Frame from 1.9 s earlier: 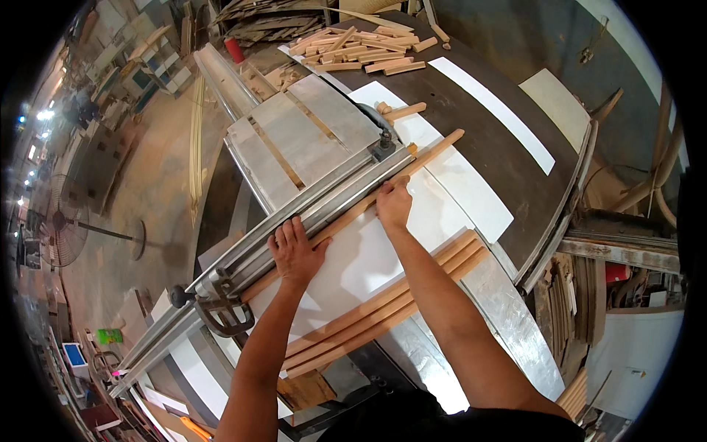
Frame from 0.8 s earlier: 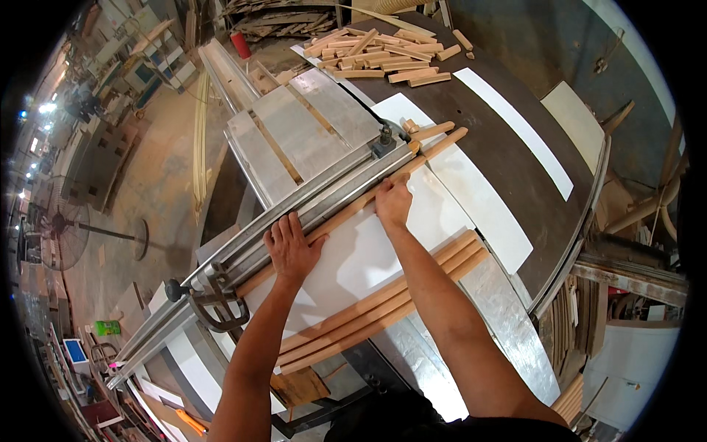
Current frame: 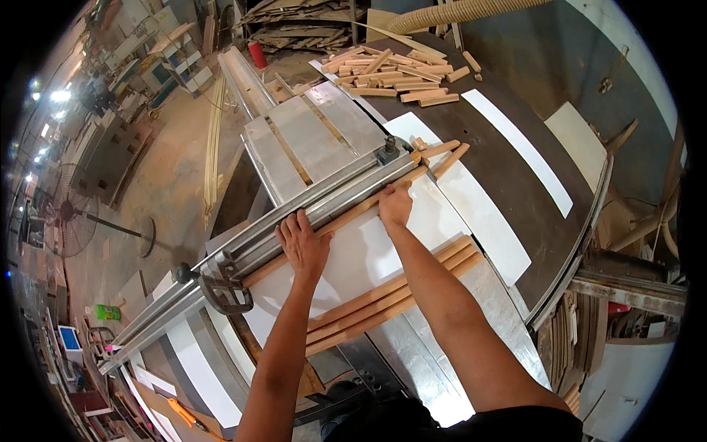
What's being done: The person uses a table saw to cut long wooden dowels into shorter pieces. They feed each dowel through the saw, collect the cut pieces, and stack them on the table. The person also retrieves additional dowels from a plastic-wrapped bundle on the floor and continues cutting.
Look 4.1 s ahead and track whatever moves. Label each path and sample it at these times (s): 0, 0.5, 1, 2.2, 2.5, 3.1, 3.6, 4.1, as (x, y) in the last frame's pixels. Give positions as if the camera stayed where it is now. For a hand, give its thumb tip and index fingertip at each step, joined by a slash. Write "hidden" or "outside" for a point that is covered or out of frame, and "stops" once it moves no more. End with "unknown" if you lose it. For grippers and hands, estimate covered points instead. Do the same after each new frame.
wooden dowel: (337, 223) (340, 225) (338, 229) (429, 340) (465, 399) outside outside outside
bunch of short wooden dowels: (387, 301) (387, 301) (387, 301) (428, 344) (452, 398) outside stops
sliding saw table with fence: (360, 256) (363, 257) (364, 262) (386, 269) stops
left hand: (331, 234)/(306, 212) (337, 232)/(312, 209) (338, 236)/(310, 209) (413, 378)/(413, 341) (452, 419)/(459, 389) outside/(496, 434) outside/(495, 430) outside/(482, 431)
right hand: (390, 186)/(407, 187) (399, 185)/(407, 190) (400, 189)/(408, 192) (443, 410)/(464, 402) outside outside outside outside

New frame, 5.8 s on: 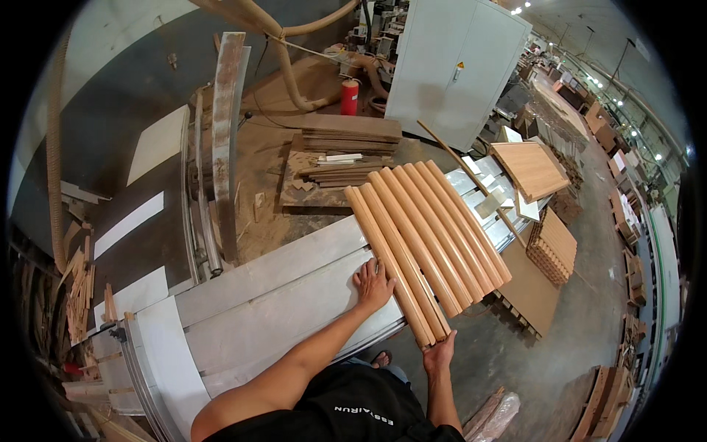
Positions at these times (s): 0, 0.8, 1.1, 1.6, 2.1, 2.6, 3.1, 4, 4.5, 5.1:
bunch of short wooden dowels: (404, 259) (396, 250) (391, 238) (391, 238) (391, 238) hidden hidden hidden hidden hidden
left hand: (394, 281)/(379, 260) (389, 277)/(387, 256) (372, 261)/(365, 245) (483, 353)/(491, 342) (456, 344)/(445, 340) (538, 331)/(534, 328) (553, 370)/(549, 368) (546, 407)/(545, 405) (545, 388)/(545, 388) (545, 388)/(546, 386)
right hand: (457, 330)/(440, 322) (453, 317)/(437, 313) (435, 387)/(432, 390) (413, 435)/(403, 437) (434, 441)/(425, 440) (474, 418)/(465, 417) (501, 418)/(494, 417) (512, 379)/(512, 372) (505, 415)/(502, 417) (503, 403)/(502, 404)

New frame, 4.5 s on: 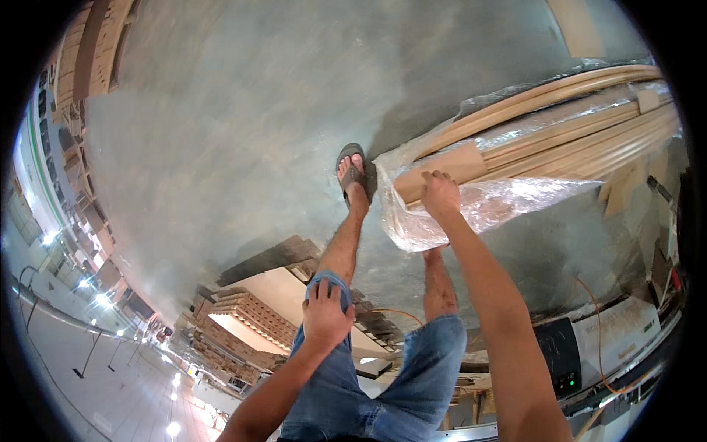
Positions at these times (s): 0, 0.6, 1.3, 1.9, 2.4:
long wooden dowel: hidden hidden (552, 115) (655, 245) hidden
left hand: (350, 309)/(337, 289) (349, 308)/(334, 290) (349, 305)/(330, 286) (342, 332)/(361, 339) (293, 427)/(289, 411)
right hand: (425, 190)/(426, 176) (413, 208)/(409, 197) (387, 178)/(390, 164) (384, 373)/(389, 362) (526, 388)/(565, 368)

